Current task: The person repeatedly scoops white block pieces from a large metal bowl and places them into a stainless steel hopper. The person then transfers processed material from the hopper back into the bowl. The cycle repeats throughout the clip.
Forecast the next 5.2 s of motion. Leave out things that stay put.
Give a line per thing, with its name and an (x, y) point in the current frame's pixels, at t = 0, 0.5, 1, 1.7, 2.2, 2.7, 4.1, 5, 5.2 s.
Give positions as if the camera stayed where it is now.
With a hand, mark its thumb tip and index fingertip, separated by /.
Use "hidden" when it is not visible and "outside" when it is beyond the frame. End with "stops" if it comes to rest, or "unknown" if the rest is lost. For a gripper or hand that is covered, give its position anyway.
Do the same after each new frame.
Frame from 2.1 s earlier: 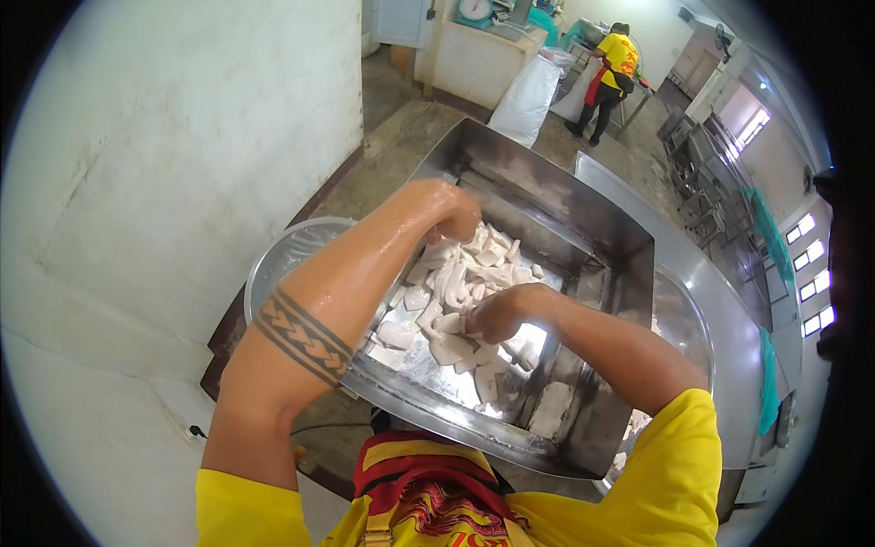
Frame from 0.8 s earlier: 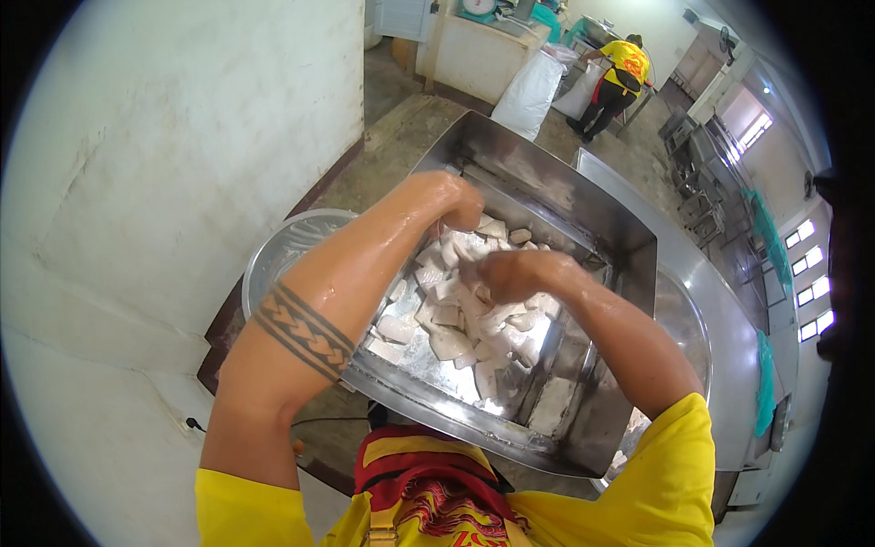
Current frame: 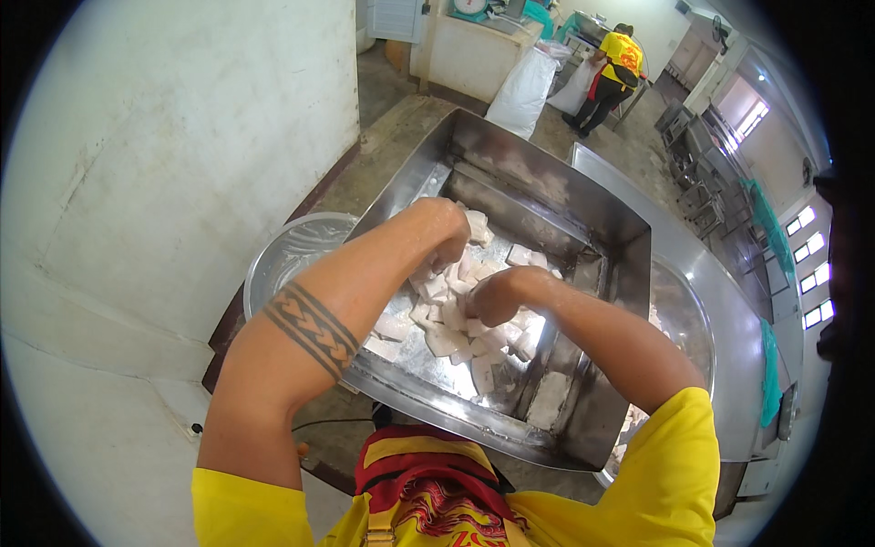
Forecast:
left hand: (428, 271)/(429, 252) (437, 282)/(458, 280) (440, 218)/(439, 231) (440, 225)/(432, 235) (439, 243)/(433, 240) (424, 280)/(442, 260) (445, 232)/(460, 215) (454, 226)/(466, 218) (451, 221)/(453, 223)
right hand: (489, 314)/(482, 317) (503, 322)/(501, 302) (479, 325)/(472, 313) (474, 279)/(470, 273) (479, 297)/(472, 276) (493, 323)/(502, 300) (491, 292)/(474, 290) (481, 314)/(469, 301) (471, 307)/(470, 296)

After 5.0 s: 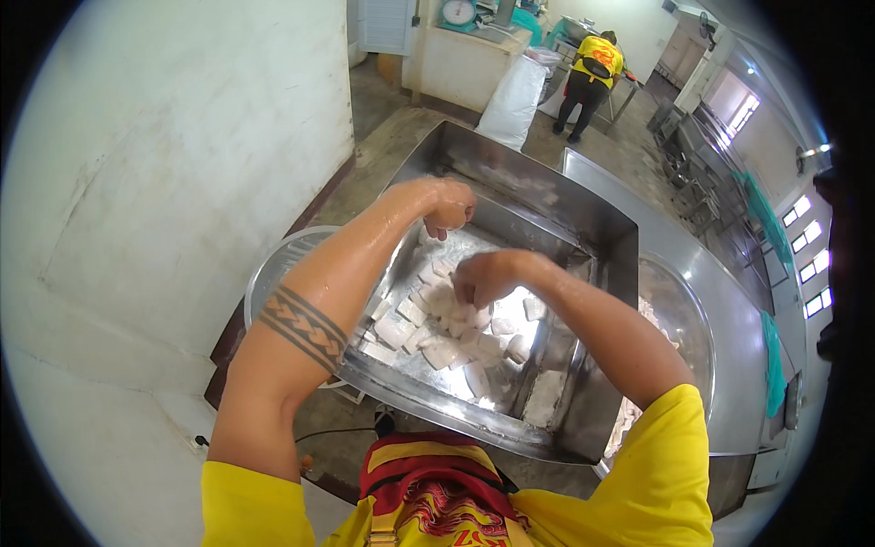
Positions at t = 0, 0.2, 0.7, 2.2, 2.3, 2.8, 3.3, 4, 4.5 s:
bunch of white fat pieces: (451, 320) (450, 320) (455, 315) (467, 281) (467, 313) (462, 289) (465, 288) (456, 299) (463, 306)
left hand: (446, 230)/(458, 223) (444, 226)/(446, 228) (437, 268)/(437, 273) (442, 239)/(437, 239) (442, 243)/(435, 241) (445, 237)/(434, 238) (444, 240)/(432, 239) (426, 275)/(418, 274) (430, 277)/(424, 275)
right hand: (476, 315)/(465, 303) (466, 308)/(465, 297) (490, 307)/(468, 293) (435, 335)/(405, 329) (451, 314)/(427, 311) (478, 350)/(476, 342) (425, 356)/(407, 345) (476, 315)/(474, 312) (473, 314)/(472, 298)

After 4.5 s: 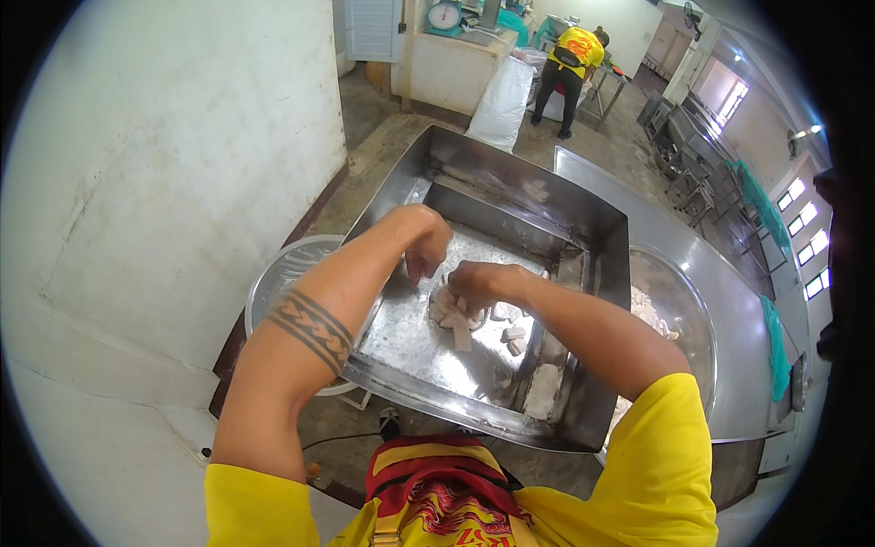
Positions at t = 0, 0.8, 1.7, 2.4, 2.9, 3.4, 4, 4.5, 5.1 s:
bunch of white fat pieces: (459, 309) (450, 303) (450, 293) (460, 303) (459, 309) (463, 304) (447, 301) (450, 304) (467, 308)
left hand: (426, 283)/(420, 281) (436, 261)/(428, 265) (436, 256)/(433, 263) (450, 251)/(452, 254) (438, 246)/(434, 256) (438, 296)/(435, 297) (440, 248)/(433, 263) (447, 263)/(437, 267) (461, 308)/(442, 303)
right hand: (470, 317)/(468, 301) (477, 327)/(480, 319) (470, 347)/(466, 350) (500, 291)/(492, 287) (468, 304)/(474, 300) (520, 306)/(517, 292) (469, 318)/(474, 313) (482, 319)/(473, 305) (687, 349)/(682, 347)

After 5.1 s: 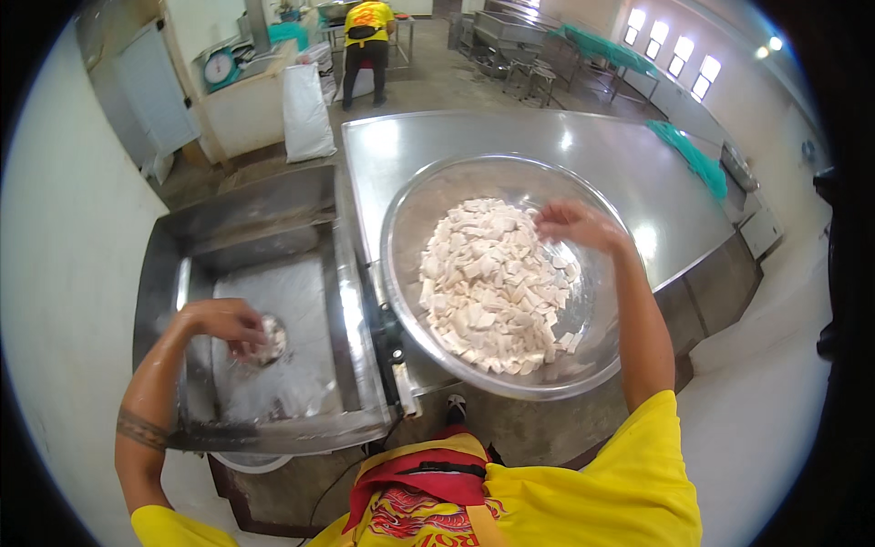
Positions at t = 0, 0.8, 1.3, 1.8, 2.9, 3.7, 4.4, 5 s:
handful of white fat pieces: hidden (486, 277) (483, 270) (506, 229) (237, 339) (240, 319) (263, 310) (263, 314)
left hand: (265, 340)/(257, 344) (447, 248)/(424, 250) (479, 248)/(466, 256) (496, 205)/(501, 208) (224, 269)/(222, 272) (217, 273)/(224, 267) (234, 291)/(234, 292) (233, 295)/(232, 298)
right hand: (539, 229)/(536, 229) (526, 276)/(534, 268) (501, 258)/(497, 251) (530, 215)/(522, 209) (247, 315)/(263, 299) (268, 397)/(241, 402) (301, 331)/(304, 337) (336, 362)/(344, 353)

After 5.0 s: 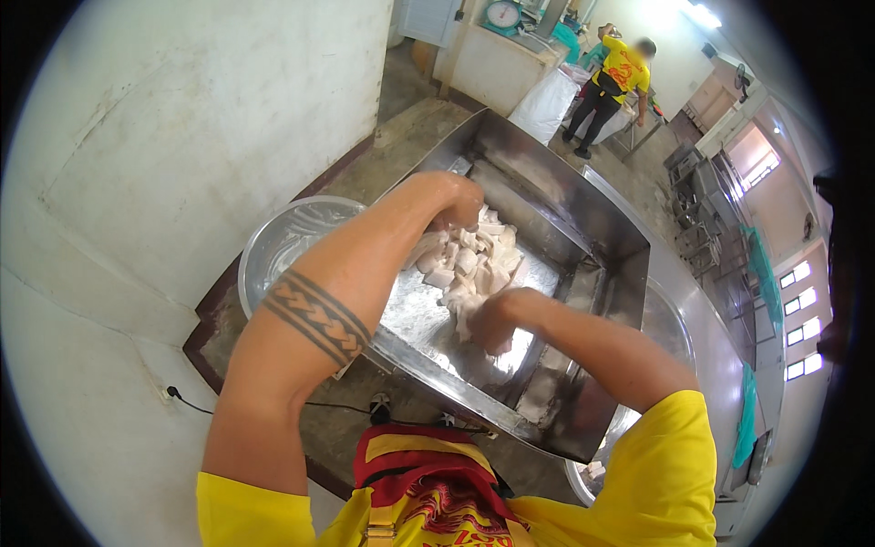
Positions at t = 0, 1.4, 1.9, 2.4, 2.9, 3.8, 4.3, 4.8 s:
handful of white fat pieces: (472, 267) (481, 258) (479, 283) (481, 260) (480, 284) hidden hidden hidden
left hand: (466, 228)/(455, 226) (464, 252)/(444, 234) (444, 285)/(446, 270) (445, 228)/(439, 239) (453, 219)/(446, 224) (504, 230)/(500, 226) (504, 242)/(500, 234) (510, 241)/(504, 230)
right hand: (490, 356)/(496, 352) (482, 315)/(472, 317) (495, 299)/(489, 267) (485, 308)/(476, 315) (478, 289)/(469, 243) (514, 302)/(508, 298) (505, 317)/(497, 309) (507, 314)/(498, 302)

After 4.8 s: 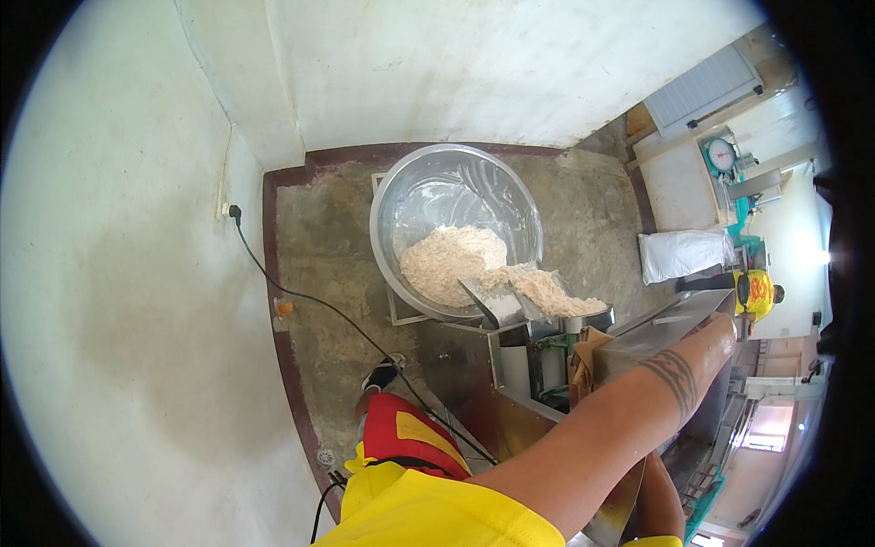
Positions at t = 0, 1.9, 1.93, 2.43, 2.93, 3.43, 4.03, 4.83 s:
handful of white fat pieces: hidden (605, 396) (607, 393) (607, 381) (601, 380) (617, 370) (601, 372) (603, 366)
left hand: (673, 384)/(671, 370) (608, 360)/(608, 343) (608, 358)/(608, 341) (599, 353)/(600, 337) (605, 340)/(601, 331) (610, 346)/(618, 343) (622, 333)/(645, 336) (610, 346)/(617, 339)
right hand: (611, 415)/(607, 399) (621, 396)/(614, 371) (624, 393)/(621, 366) (613, 391)/(618, 368) (603, 387)/(598, 382) (583, 430)/(573, 418) (612, 396)/(616, 369) (603, 402)/(598, 388)

